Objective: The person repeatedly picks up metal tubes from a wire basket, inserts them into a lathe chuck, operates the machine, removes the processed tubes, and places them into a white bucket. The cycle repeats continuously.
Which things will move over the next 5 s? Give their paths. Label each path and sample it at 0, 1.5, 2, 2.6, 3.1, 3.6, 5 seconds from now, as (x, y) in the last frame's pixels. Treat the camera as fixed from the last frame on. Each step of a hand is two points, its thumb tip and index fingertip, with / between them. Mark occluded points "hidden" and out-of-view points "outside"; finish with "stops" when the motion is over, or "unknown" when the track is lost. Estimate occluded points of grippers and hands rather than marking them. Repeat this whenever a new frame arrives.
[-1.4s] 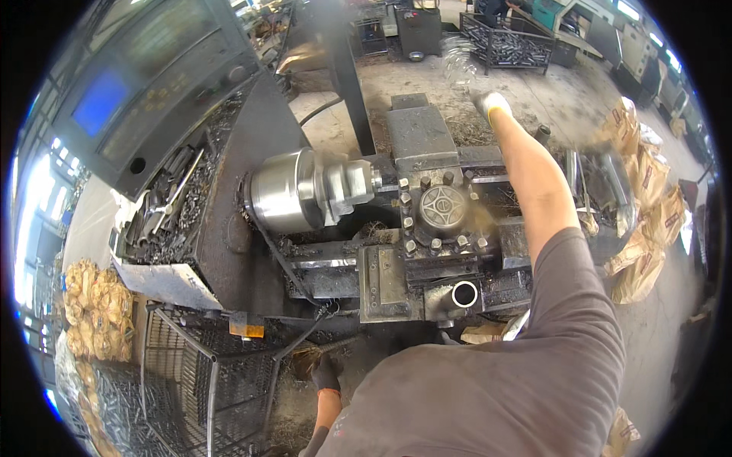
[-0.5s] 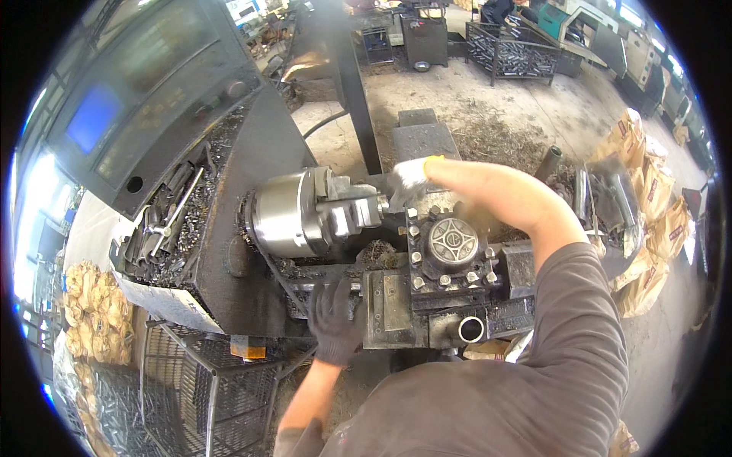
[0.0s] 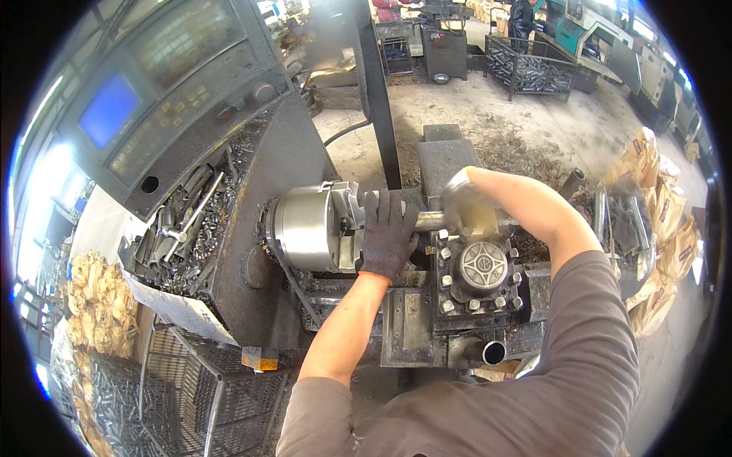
metal tube: (428, 221) (574, 371) hidden hidden hidden hidden hidden
metal tube: (485, 353) (485, 353) (466, 339) (430, 219) (401, 222) (401, 222) hidden
left hand: (414, 236)/(411, 205) (483, 143)/(482, 126) (361, 303)/(355, 284) (251, 370)/(262, 363) (250, 372)/(257, 368) (245, 146)/(215, 121) outside
right hand: (438, 230)/(442, 229) (567, 363)/(578, 354) (496, 330)/(491, 303) (461, 229)/(458, 218) (436, 213)/(424, 166) (504, 330)/(498, 309) (317, 400)/(315, 399)

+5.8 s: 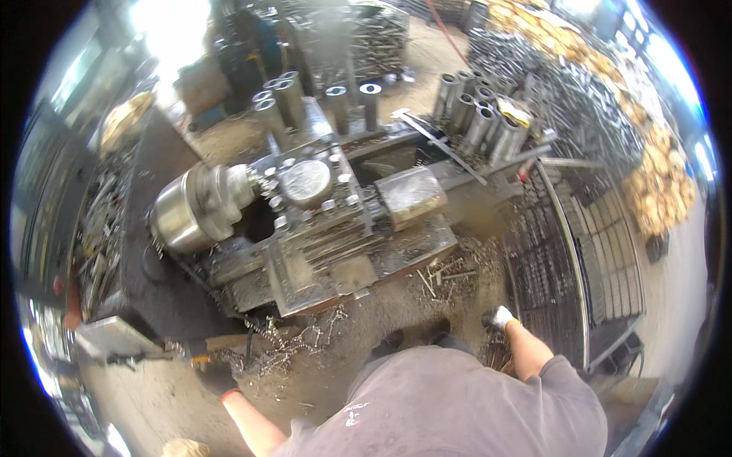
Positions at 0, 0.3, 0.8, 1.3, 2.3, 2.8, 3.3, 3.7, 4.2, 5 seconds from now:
metal tube: (247, 179) (247, 179) (247, 179) (247, 179) (247, 179) (247, 179) (247, 179) (247, 179) (247, 179) (283, 174)
metal tube: hidden hidden hidden hidden (618, 227) (468, 284) (267, 278) (282, 272) stops
metal tube: hidden hidden hidden hidden (601, 248) (546, 225) (337, 95) (294, 118) stops
left hand: (203, 363)/(209, 352) (383, 305)/(381, 306) (553, 195)/(558, 181) (556, 165)/(552, 155) (583, 216)/(579, 209) (467, 305)/(443, 295) (296, 277)/(281, 265) (315, 277)/(297, 262) (271, 318)/(251, 296) (265, 180)/(257, 161)
right hand: (481, 325)/(481, 323) (511, 297)/(509, 294) (591, 251)/(586, 252) (577, 248)/(570, 248) (608, 252)/(609, 254) (563, 224)/(573, 221) (344, 83)/(348, 83) (288, 113)/(294, 107) (294, 100)/(298, 93) (297, 180)/(301, 186)

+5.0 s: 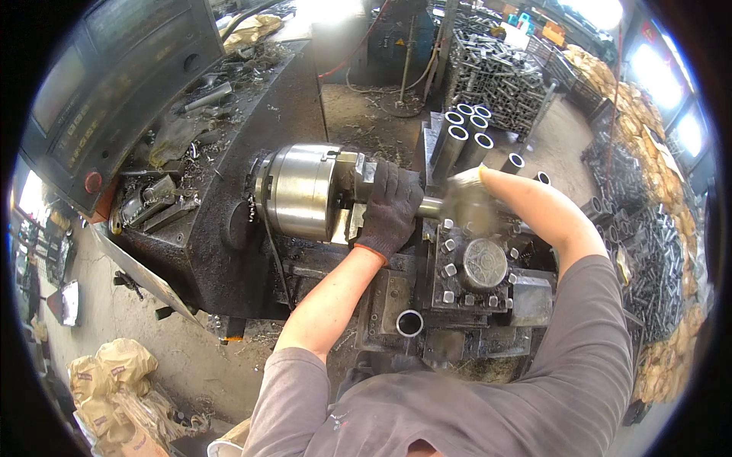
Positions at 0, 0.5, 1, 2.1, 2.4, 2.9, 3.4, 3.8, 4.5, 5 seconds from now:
metal tube: (428, 207) (450, 211) (461, 219) (461, 219) (458, 202) (570, 206) (415, 398) outside outside outside
metal tube: (408, 324) (408, 324) (394, 303) (391, 196) (406, 202) (406, 202) (406, 202) hidden hidden hidden
left hand: (412, 205)/(417, 182) (408, 210)/(415, 187) (405, 309)/(396, 279) (212, 339)/(222, 348) (211, 341)/(213, 340) (141, 155)/(122, 134) (397, 397)/(382, 363) outside outside outside
right hand: (434, 218)/(430, 224) (474, 225)/(466, 216) (463, 208)/(453, 185) (410, 208)/(395, 174) (481, 222)/(475, 212) (561, 213)/(563, 206) (398, 419)/(387, 403) outside/(342, 454) outside outside

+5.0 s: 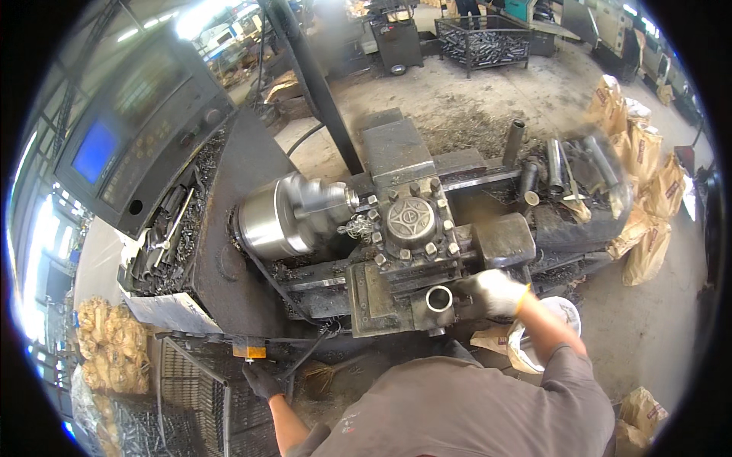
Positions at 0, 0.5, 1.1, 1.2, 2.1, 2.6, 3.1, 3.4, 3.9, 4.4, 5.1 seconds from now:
metal tube: (345, 198) (345, 198) (345, 198) (345, 198) (539, 188) hidden hidden hidden hidden hidden hidden
metal tube: (436, 304) (437, 304) (437, 304) (437, 304) (437, 304) (437, 304) (370, 168) (379, 196) (335, 201) (330, 202) hidden
left hand: (251, 362)/(246, 360) (296, 363)/(294, 362) (326, 332)/(320, 326) (335, 300)/(323, 288) (363, 204)/(351, 184) (357, 213)/(348, 182) (312, 286)/(302, 272) (253, 364)/(267, 358) (258, 366)/(260, 363) (214, 185)/(186, 173) (368, 417)/(368, 420)
right hand: (453, 312)/(450, 287) (371, 223)/(377, 214) (389, 186)/(395, 182) (368, 205)/(378, 197) (526, 220)/(535, 202) (455, 311)/(455, 280) (417, 174)/(414, 163) (408, 198)/(406, 191) (363, 192)/(351, 167) (444, 285)/(428, 276) (370, 365)/(359, 367)

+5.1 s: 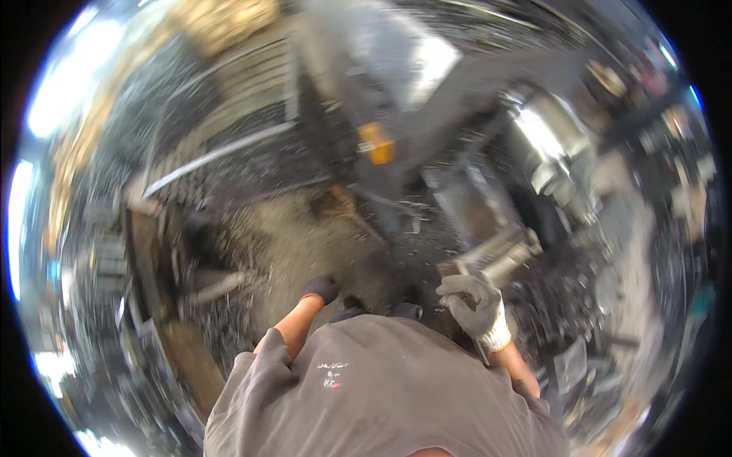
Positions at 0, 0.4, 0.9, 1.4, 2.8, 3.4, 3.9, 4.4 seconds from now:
metal tube: hidden hidden hidden hidden hidden hidden (240, 116) (187, 129)
metal tube: hidden hidden hidden hidden hidden hidden (252, 113) (200, 136)
left hand: (338, 289)/(332, 287) (260, 390)/(259, 395) (303, 376)/(309, 379) (265, 398)/(271, 398) (209, 310)/(212, 310) (155, 176)/(147, 181) (153, 177)/(146, 179) (169, 168)/(159, 163)
right hand: (451, 299)/(443, 288) (364, 258)/(362, 251) (336, 243)/(338, 242) (270, 237)/(271, 236) (186, 212)/(187, 211) (239, 121)/(245, 127) (252, 115)/(253, 120) (203, 130)/(206, 128)

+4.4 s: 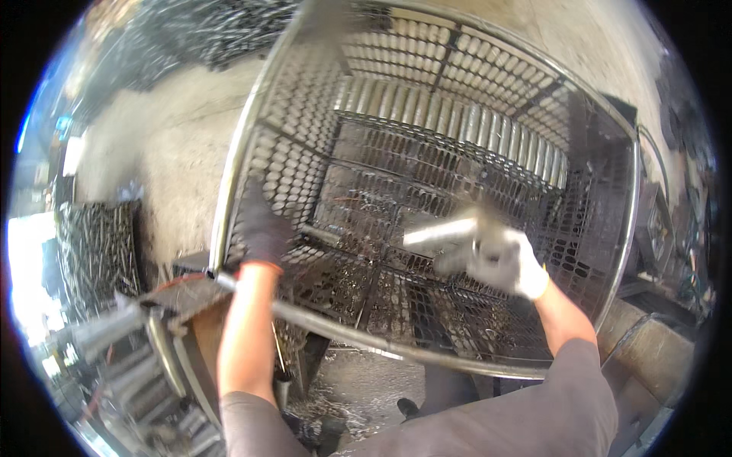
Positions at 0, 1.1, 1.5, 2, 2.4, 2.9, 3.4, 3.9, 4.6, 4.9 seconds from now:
metal tube: (440, 234) outside outside outside outside outside outside outside outside outside
metal tube: (454, 259) outside stops
left hand: (300, 216)/(266, 182) outside outside outside outside outside outside outside outside outside
right hand: (473, 259)/(483, 260) outside outside outside outside outside outside outside outside outside

